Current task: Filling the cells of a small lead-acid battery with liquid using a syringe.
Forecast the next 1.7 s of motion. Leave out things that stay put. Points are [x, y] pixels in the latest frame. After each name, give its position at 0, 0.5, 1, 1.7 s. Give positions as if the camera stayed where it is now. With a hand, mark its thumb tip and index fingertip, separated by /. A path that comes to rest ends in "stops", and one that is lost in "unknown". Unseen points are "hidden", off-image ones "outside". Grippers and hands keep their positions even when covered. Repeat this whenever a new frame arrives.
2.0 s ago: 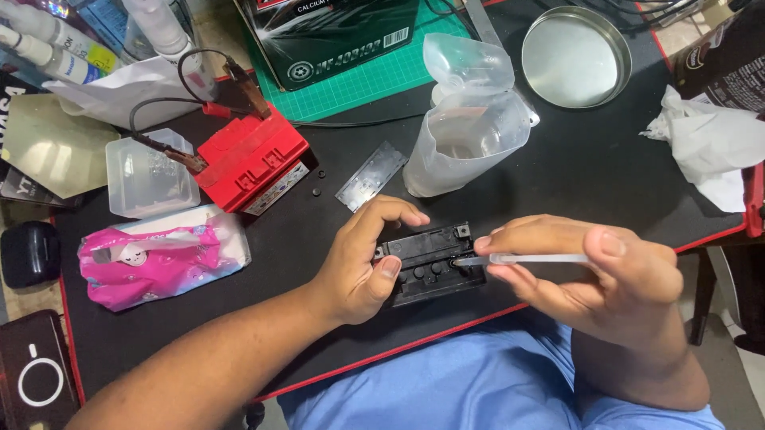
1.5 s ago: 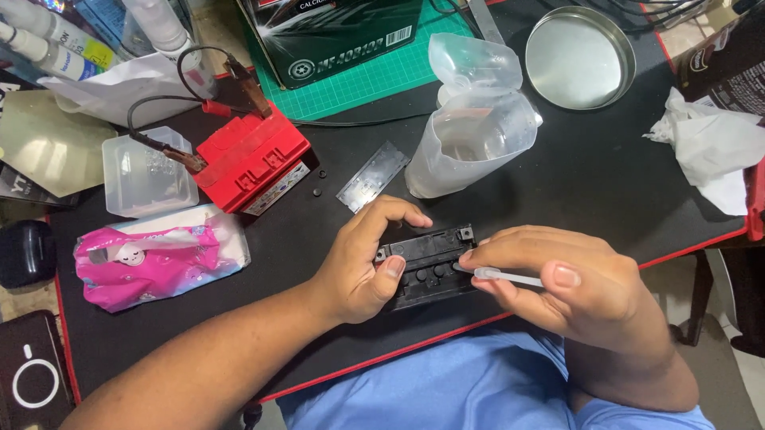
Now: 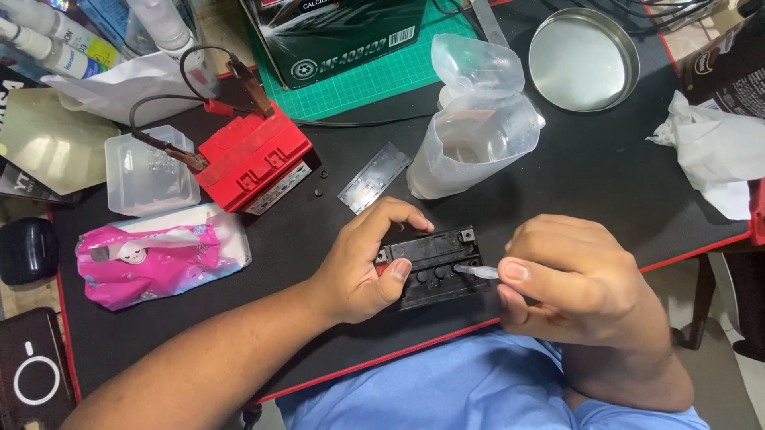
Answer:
clear plastic syringe: [482, 272] [476, 273] [470, 271] [466, 270]
right hand: [499, 287]/[505, 267] [504, 283]/[495, 267] [495, 281]/[483, 268] [483, 274]/[477, 272]

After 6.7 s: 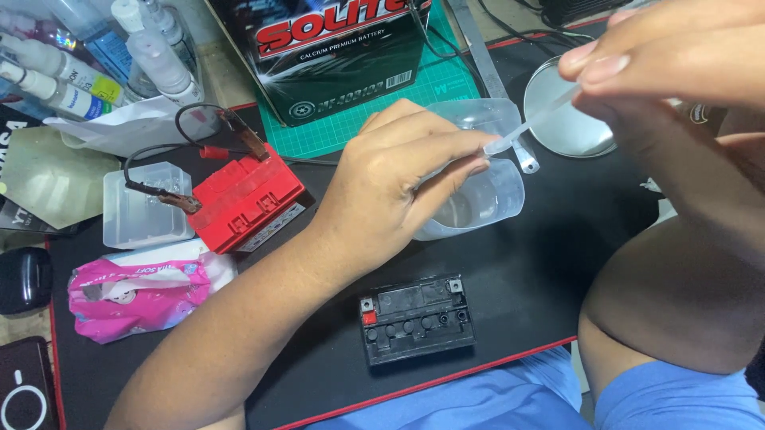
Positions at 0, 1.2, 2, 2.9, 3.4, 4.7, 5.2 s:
clear plastic syringe: [512, 136] [512, 138] [507, 141] [486, 138] [496, 138] [500, 302] [499, 320]
left hand: [481, 163]/[494, 141] [483, 162]/[497, 143] [483, 167]/[494, 144] [479, 164]/[477, 153] [490, 171]/[489, 153] [370, 378]/[380, 270] [404, 398]/[420, 328]
right hand: [595, 104]/[578, 92] [538, 93]/[541, 79] [541, 72]/[544, 76] [492, 155]/[511, 26] [489, 143]/[535, 8] [555, 278]/[499, 305] [572, 297]/[492, 319]

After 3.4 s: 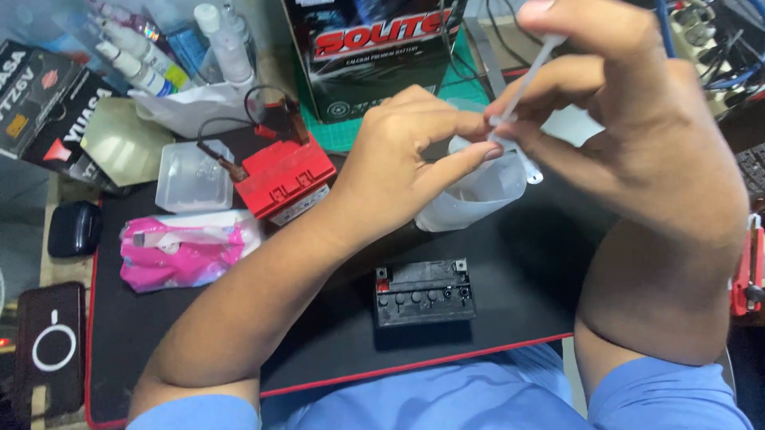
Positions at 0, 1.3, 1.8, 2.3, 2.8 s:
clear plastic syringe: [503, 119] [498, 277] [496, 286] [474, 292] [473, 296]
left hand: [497, 150]/[497, 137] [379, 329]/[395, 243] [406, 356]/[426, 296] [415, 340]/[427, 291] [418, 330]/[427, 291]
right hand: [498, 124]/[535, 17] [546, 255]/[497, 282] [558, 261]/[490, 289] [472, 301]/[495, 280] [477, 298]/[462, 293]

